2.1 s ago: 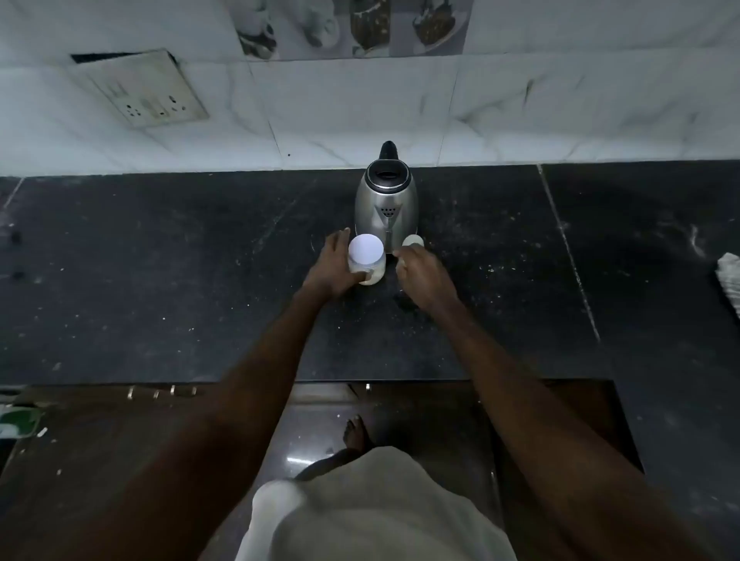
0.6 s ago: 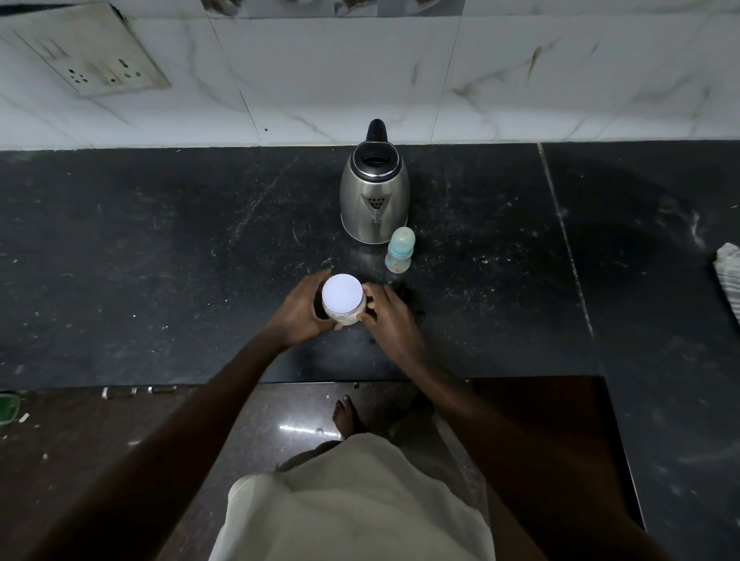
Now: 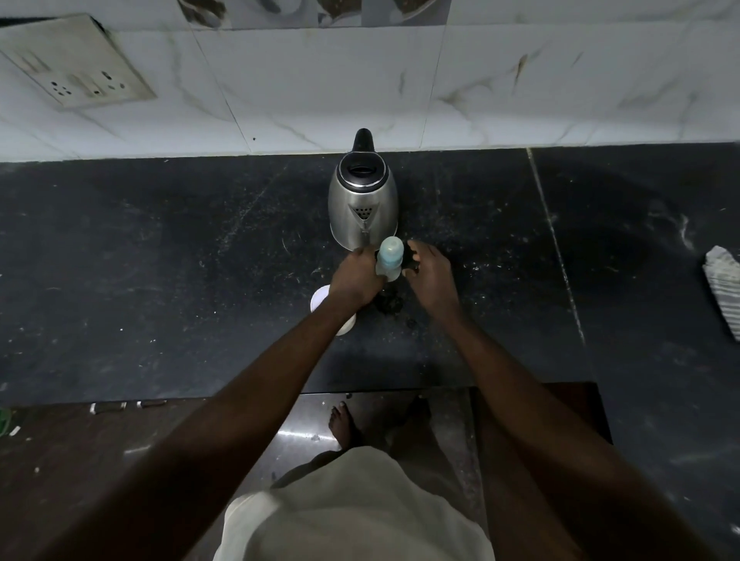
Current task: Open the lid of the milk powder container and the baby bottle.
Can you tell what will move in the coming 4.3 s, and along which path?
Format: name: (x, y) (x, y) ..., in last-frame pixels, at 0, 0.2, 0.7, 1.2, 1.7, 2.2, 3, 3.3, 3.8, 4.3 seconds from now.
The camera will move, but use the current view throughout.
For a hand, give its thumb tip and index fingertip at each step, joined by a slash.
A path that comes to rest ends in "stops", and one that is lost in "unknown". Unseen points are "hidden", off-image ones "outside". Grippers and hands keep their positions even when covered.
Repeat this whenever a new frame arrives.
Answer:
pale lavender jar lid: (321, 298) (321, 298) (321, 298) (321, 298) (321, 298) (321, 298) (340, 302) stops
clear baby bottle: (388, 270) (390, 268) (399, 301) (398, 318) stops
clear baby bottle cap: (392, 246) (392, 246) (401, 280) (405, 301) stops
blue bottle ring with teat: (391, 257) (390, 257) (400, 291) (402, 310) stops
left hand: (385, 279)/(378, 261) (390, 273)/(381, 255) (402, 302)/(392, 287) (403, 319)/(394, 301) (403, 319)/(395, 297) (405, 322)/(394, 296) (339, 328)/(329, 298) (338, 328)/(326, 303) (349, 320)/(329, 278) (344, 323)/(332, 288)
right hand: (407, 277)/(412, 245) (401, 276)/(401, 247) (411, 305)/(410, 282) (413, 326)/(413, 300) (414, 326)/(413, 295) (405, 315)/(413, 270) (328, 339)/(355, 275) (325, 337)/(357, 277) (321, 331)/(355, 287) (323, 332)/(358, 283)

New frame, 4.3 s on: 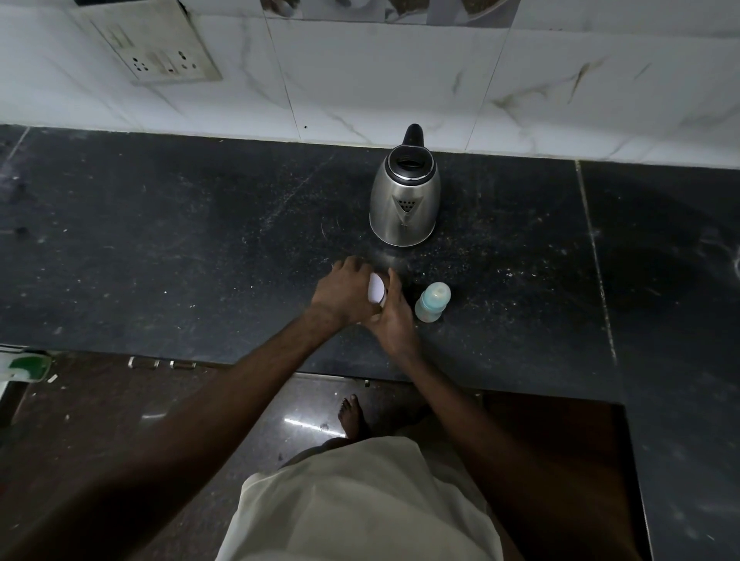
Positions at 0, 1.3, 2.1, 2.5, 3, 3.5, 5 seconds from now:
pale lavender jar lid: (375, 288) (326, 284) (329, 301) stops
left hand: (376, 309)/(367, 275) (340, 296)/(314, 285) (372, 305)/(366, 271) (444, 313)/(430, 286) (448, 311)/(432, 292) (447, 314)/(431, 293) (441, 308)/(429, 287)
right hand: (354, 317)/(392, 274) (357, 321)/(392, 270) (405, 290)/(412, 251) (446, 296)/(449, 280) (437, 311)/(437, 288) (447, 311)/(441, 282) (431, 317)/(434, 287)

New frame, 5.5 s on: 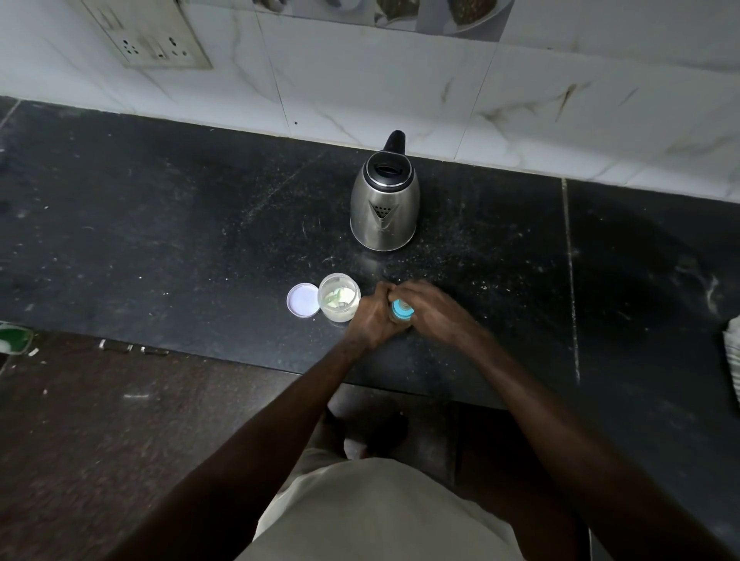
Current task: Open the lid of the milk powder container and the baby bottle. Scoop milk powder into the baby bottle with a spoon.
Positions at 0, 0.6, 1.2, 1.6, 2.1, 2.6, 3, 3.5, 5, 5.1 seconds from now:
blue bottle ring with teat: (402, 309) (402, 307) (403, 306) (409, 293) (462, 316) (453, 317) stops
left hand: (412, 321)/(391, 292) (411, 323)/(389, 290) (411, 323)/(389, 289) (413, 322)/(391, 291) (415, 323)/(396, 290) (413, 325)/(398, 288) (411, 324)/(398, 284) (364, 301)/(363, 249) (338, 316)/(340, 270) (338, 315)/(342, 268)
right hand: (414, 320)/(394, 296) (407, 318)/(393, 278) (402, 324)/(395, 270) (413, 309)/(404, 262) (459, 331)/(464, 294) (450, 331)/(457, 299) (465, 332)/(464, 288) (465, 303)/(458, 261) unknown

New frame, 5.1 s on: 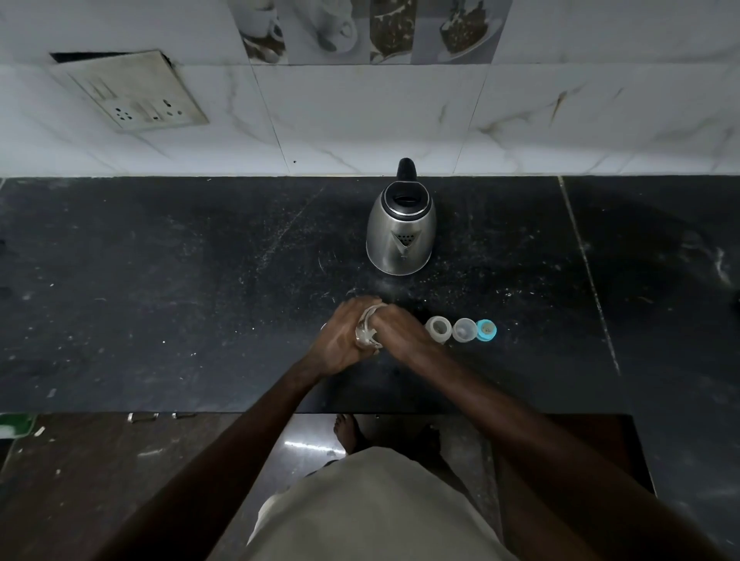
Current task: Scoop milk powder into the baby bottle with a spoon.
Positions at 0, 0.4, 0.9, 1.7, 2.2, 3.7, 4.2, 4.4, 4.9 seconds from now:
clear milk powder jar: (368, 327) (366, 320) (374, 318) (382, 307) (390, 305) (394, 321) stops
pale green measuring spoon: hidden hidden hidden (397, 306) (415, 297) (449, 330) stops
left hand: (382, 349)/(377, 302) (379, 337)/(371, 292) (383, 336)/(378, 292) (373, 332)/(375, 283) (386, 333)/(380, 281) (391, 347)/(378, 300) stops
right hand: (378, 322)/(374, 317) (394, 330)/(386, 325) (403, 341)/(397, 336) (416, 312)/(412, 306) (434, 311)/(431, 304) (467, 342)/(461, 331) (467, 348)/(462, 339) stops

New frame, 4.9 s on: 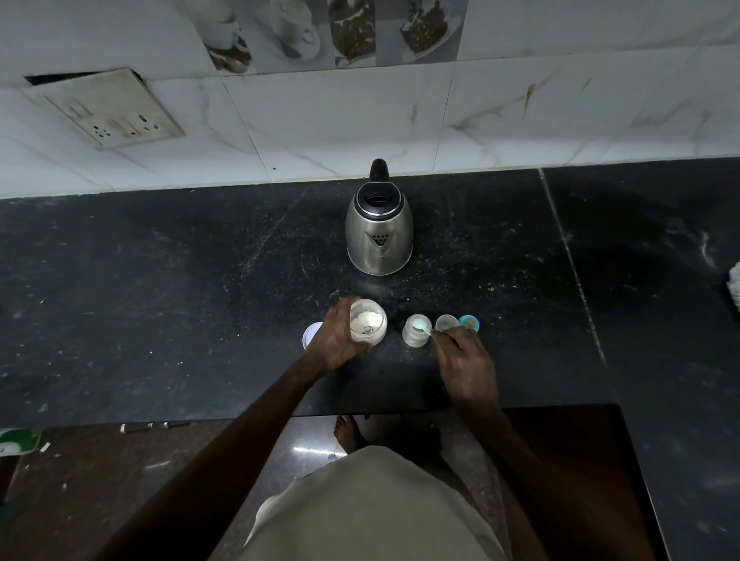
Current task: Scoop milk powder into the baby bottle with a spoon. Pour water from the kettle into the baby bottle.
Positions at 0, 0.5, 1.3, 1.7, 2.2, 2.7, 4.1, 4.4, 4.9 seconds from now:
pale green measuring spoon: (424, 329) (433, 320) (359, 322) stops
left hand: (369, 348)/(358, 303) (368, 349)/(358, 302) (372, 344)/(360, 319) (375, 342)/(360, 306) (373, 343)/(360, 307) (372, 354)/(352, 304) (428, 338)/(417, 308) (430, 330)/(416, 306) (432, 332)/(417, 310)
right hand: (443, 345)/(440, 332) (447, 331)/(445, 321) (368, 316)/(363, 305) (367, 319)/(363, 311) (366, 313)/(360, 306) (440, 288)/(424, 283) (387, 164)/(389, 183) (367, 161)/(373, 173) (379, 156)/(382, 176)

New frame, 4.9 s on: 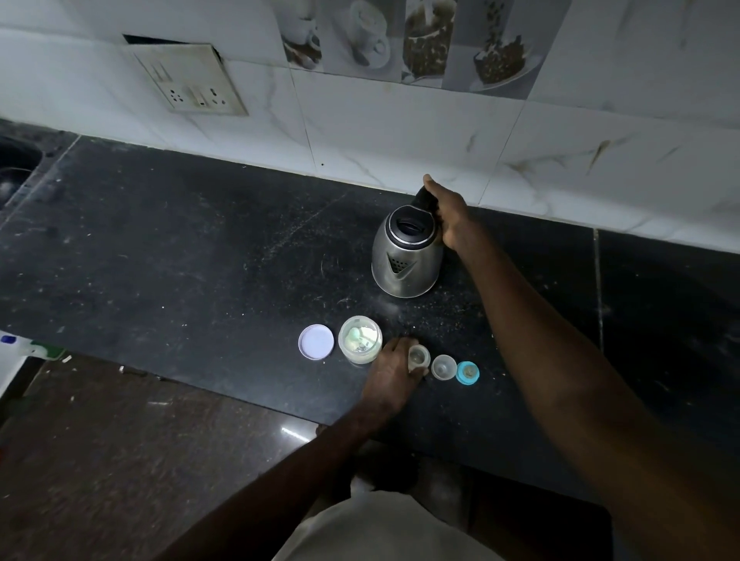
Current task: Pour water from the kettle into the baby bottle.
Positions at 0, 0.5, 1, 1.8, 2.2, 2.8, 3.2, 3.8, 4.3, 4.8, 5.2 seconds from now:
steel electric kettle: (407, 249) (413, 257) (442, 267) (440, 284) stops
right hand: (420, 179)/(419, 199) (416, 180)/(413, 216) (458, 187)/(450, 223) (452, 216)/(446, 246) (449, 221)/(444, 253) (447, 228)/(449, 260) (445, 228)/(449, 260) (443, 229)/(448, 261) (441, 230)/(445, 260) (438, 231)/(444, 260) (438, 227)/(448, 254)

